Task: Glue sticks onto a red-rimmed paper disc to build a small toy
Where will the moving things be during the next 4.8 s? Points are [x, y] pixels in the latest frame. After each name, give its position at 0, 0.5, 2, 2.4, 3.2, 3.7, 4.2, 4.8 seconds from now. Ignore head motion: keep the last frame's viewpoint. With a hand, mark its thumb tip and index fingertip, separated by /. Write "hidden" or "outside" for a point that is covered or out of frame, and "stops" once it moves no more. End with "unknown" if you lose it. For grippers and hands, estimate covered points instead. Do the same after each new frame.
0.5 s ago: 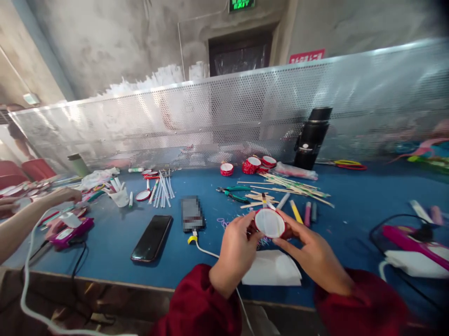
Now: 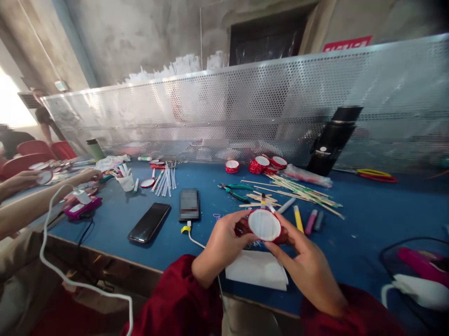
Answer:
red-rimmed white paper disc: [265, 225] [269, 232] [254, 244] [253, 245] [256, 243] stops
right hand: [266, 238]/[272, 212] [268, 242]/[276, 218] [254, 259]/[257, 225] [252, 262]/[258, 226] [254, 261]/[261, 225] [257, 256]/[266, 224] [260, 260]/[262, 225] [258, 258]/[261, 225]

